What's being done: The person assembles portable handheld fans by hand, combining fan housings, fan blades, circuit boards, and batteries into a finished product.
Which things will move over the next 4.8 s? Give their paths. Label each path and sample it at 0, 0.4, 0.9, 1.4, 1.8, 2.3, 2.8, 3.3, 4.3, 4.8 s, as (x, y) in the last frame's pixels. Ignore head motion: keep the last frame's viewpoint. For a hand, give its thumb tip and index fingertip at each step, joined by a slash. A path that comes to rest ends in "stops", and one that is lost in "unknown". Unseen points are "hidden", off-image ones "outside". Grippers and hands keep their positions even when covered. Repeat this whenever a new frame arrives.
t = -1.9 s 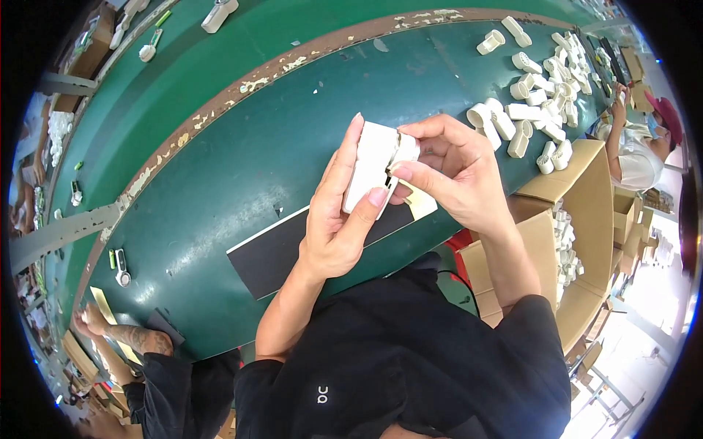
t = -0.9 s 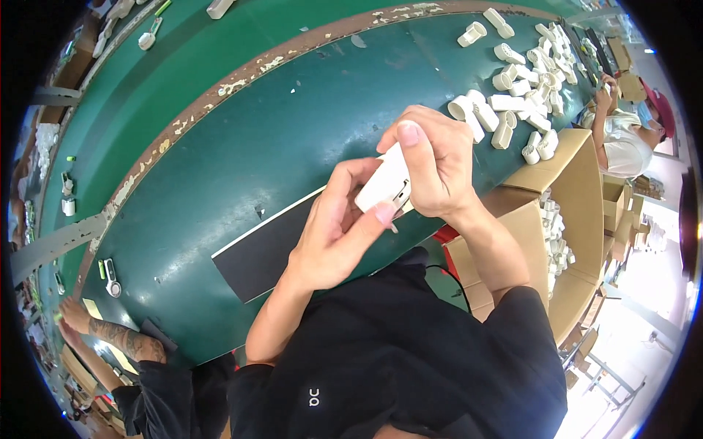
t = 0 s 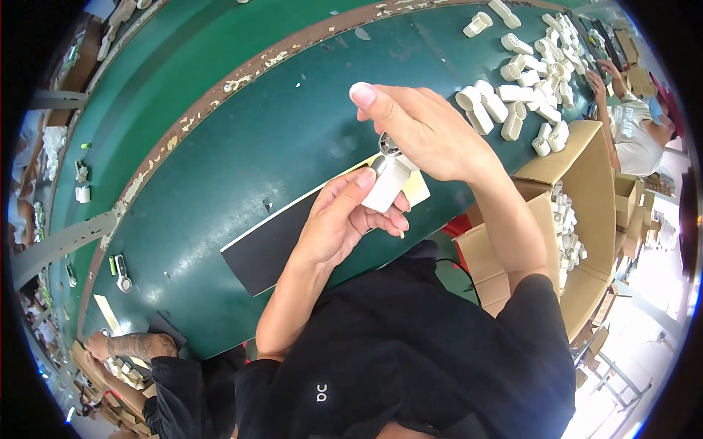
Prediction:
white handheld fan: (389, 176) (365, 156) (332, 136) (200, 47) (213, 11) (213, 11) (213, 11) (213, 11) (213, 11) hidden
chrome fan front with wired green battery: (81, 171) (81, 171) (81, 171) (81, 171) (81, 171) (91, 134) (240, 52) (532, 135) (465, 103) (416, 106)
white fan housing shell: (473, 109) (473, 109) (473, 109) (473, 109) (473, 109) (473, 109) (473, 109) (473, 109) (340, 122) (329, 126)
left hand: (363, 170)/(398, 180) (357, 177)/(372, 157) (328, 158)/(327, 137) (193, 46)/(193, 57) (213, 44)/(193, 43) (103, 133)/(95, 142) (241, 84)/(240, 69) (452, 89)/(459, 48) (315, 113)/(351, 108) (306, 126)/(348, 112)
right hand: (360, 89)/(381, 128) (419, 91)/(399, 120) (410, 118)/(396, 147) (401, 144)/(406, 149) (392, 155)/(399, 154) (390, 164)/(397, 158) (368, 162)/(363, 101) (516, 141)/(526, 108) (488, 117)/(508, 87) (447, 102)/(458, 84)

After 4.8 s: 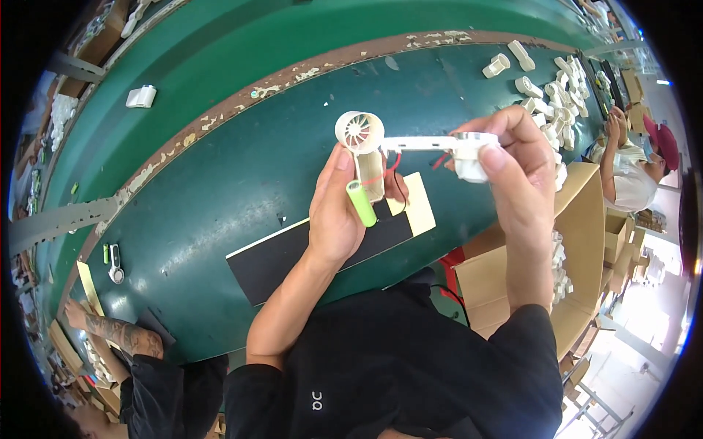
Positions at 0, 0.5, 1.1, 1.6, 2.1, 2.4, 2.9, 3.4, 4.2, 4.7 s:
chrome fan front with wired green battery: (450, 148) (454, 139) (444, 161) (441, 167) (421, 164) (414, 160) (408, 142) (380, 168) (389, 183) hidden
white fan housing shell: (364, 151) (368, 153) (366, 153) (359, 155) (359, 156) (356, 161) (358, 163) (332, 162) (358, 191) (371, 195)
left hand: (340, 148)/(379, 140) (370, 169)/(380, 142) (374, 174)/(330, 114) (360, 164)/(331, 113) (362, 165)/(326, 117) (359, 168)/(325, 119) (359, 194)/(331, 122) (336, 167)/(324, 129) (340, 202)/(362, 157) (351, 206)/(381, 166)
right hand: (478, 149)/(488, 133) (469, 148)/(492, 132) (446, 191)/(486, 162) (442, 196)/(480, 168) (427, 201)/(463, 164) (421, 196)/(456, 156) (420, 161)/(443, 135) (407, 191)/(408, 166) (386, 203)/(377, 191) (388, 217)/(381, 210)

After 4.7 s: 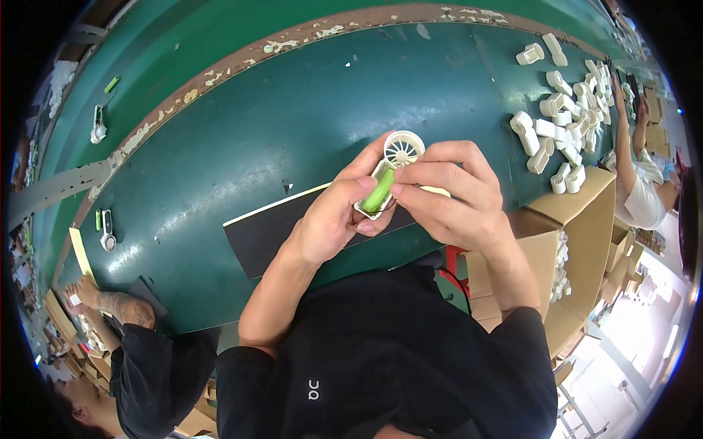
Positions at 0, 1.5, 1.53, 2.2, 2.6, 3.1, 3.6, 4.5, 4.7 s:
white fan housing shell: (391, 169) (363, 166) (363, 167) (370, 167) (373, 169) (371, 167) (365, 154) stops
small black foam pad: hidden hidden hidden (441, 198) (384, 200) (376, 192) hidden hidden hidden
left hand: (370, 180)/(404, 138) (364, 185)/(344, 132) (365, 185)/(344, 132) (366, 189)/(350, 131) (368, 208)/(351, 132) (373, 211)/(348, 129) (370, 191)/(341, 123) (372, 192)/(349, 130) (367, 187)/(347, 129)
right hand: (407, 195)/(403, 188) (419, 211)/(423, 189) (419, 209)/(423, 188) (446, 205)/(455, 201) (401, 198)/(409, 197) (388, 186)/(394, 187) (376, 179)/(380, 181) (388, 179)/(389, 175) (381, 178)/(381, 177)

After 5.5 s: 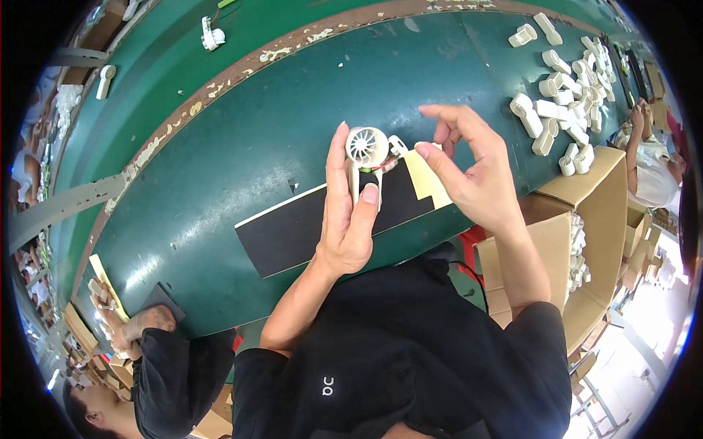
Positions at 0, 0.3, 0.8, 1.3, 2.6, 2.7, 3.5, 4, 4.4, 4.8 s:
chrome fan front with wired green battery: (395, 150) (396, 166) (379, 175) (374, 147) (375, 136) (375, 136) (390, 140) (418, 157) (426, 188) (436, 140)
white fan housing shell: (367, 164) (363, 168) (340, 166) (340, 155) (343, 148) (343, 148) (361, 151) (397, 170) (404, 173) (402, 165)
small black foam pad: (368, 181) (359, 183) (334, 181) (332, 177) hidden hidden hidden hidden hidden hidden
left hand: (373, 187)/(338, 126) (367, 181)/(347, 134) (332, 174)/(321, 137) (313, 172)/(311, 124) (360, 157)/(351, 119) (359, 157)/(349, 119) (376, 171)/(336, 106) (400, 185)/(387, 125) (419, 205)/(399, 156) (414, 196)/(404, 146)
right hand: (424, 146)/(426, 110) (423, 168)/(419, 138) (414, 430)/(427, 368) (400, 169)/(397, 187) (379, 161)/(382, 123) (380, 161)/(381, 122) (391, 156)/(377, 106) (385, 134)/(380, 112) (410, 110)/(415, 131) (402, 105)/(416, 125)

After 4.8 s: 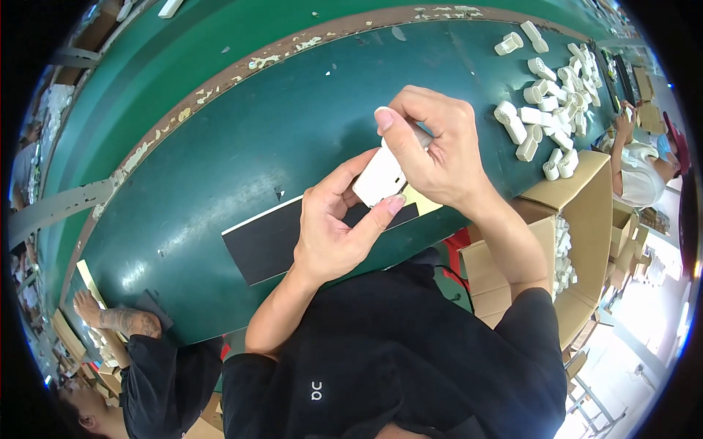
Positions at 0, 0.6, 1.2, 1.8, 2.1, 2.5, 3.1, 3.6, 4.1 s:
chrome fan front with wired green battery: (417, 148) (359, 140) (294, 136) (289, 135) (324, 127) (214, 33) outside stops
white fan housing shell: (383, 173) (377, 174) (315, 144) (317, 145) (319, 136) (202, 43) outside stops
left hand: (397, 203)/(386, 154) (393, 197)/(377, 156) (297, 171)/(348, 137) (284, 179)/(345, 138) (327, 160)/(333, 127) (221, 50)/(203, 48) (266, 28)/(241, 6) (379, 234)/(384, 198) (453, 159)/(472, 119)
right hand: (384, 114)/(398, 133) (365, 106)/(388, 134) (445, 95)/(410, 112) (424, 111)/(402, 128) (416, 110)/(398, 130) (396, 148)/(412, 152) (386, 148)/(408, 152) (436, 5)/outside outside

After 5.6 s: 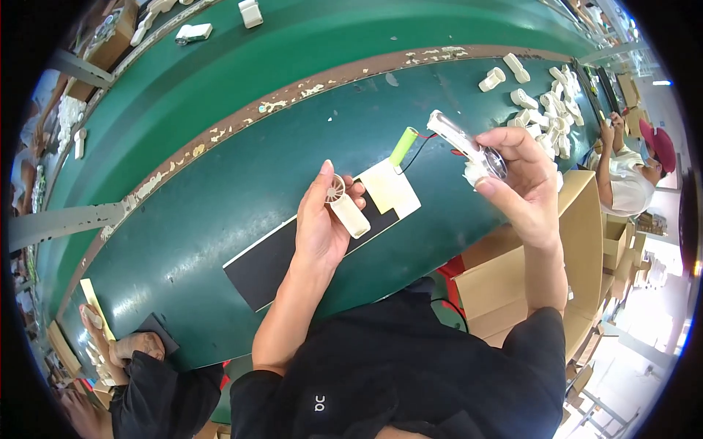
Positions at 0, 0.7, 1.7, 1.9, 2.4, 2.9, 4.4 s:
chrome fan front with wired green battery: (470, 149) (458, 180) (427, 181) (423, 183) (434, 190) (430, 195) (421, 182)
white fan housing shell: (344, 205) (348, 180) (372, 185) (373, 185) (366, 182) stops
left hand: (325, 166)/(345, 165) (349, 176)/(359, 165) (372, 206)/(352, 141) (370, 203)/(350, 143) (366, 202)/(340, 141) (374, 204)/(351, 141) (371, 193)/(339, 144)
right hand: (477, 185)/(483, 138) (467, 217)/(463, 156) (442, 210)/(426, 164) (441, 212)/(423, 165) (448, 220)/(432, 172) (450, 219)/(429, 180) (439, 205)/(417, 168)

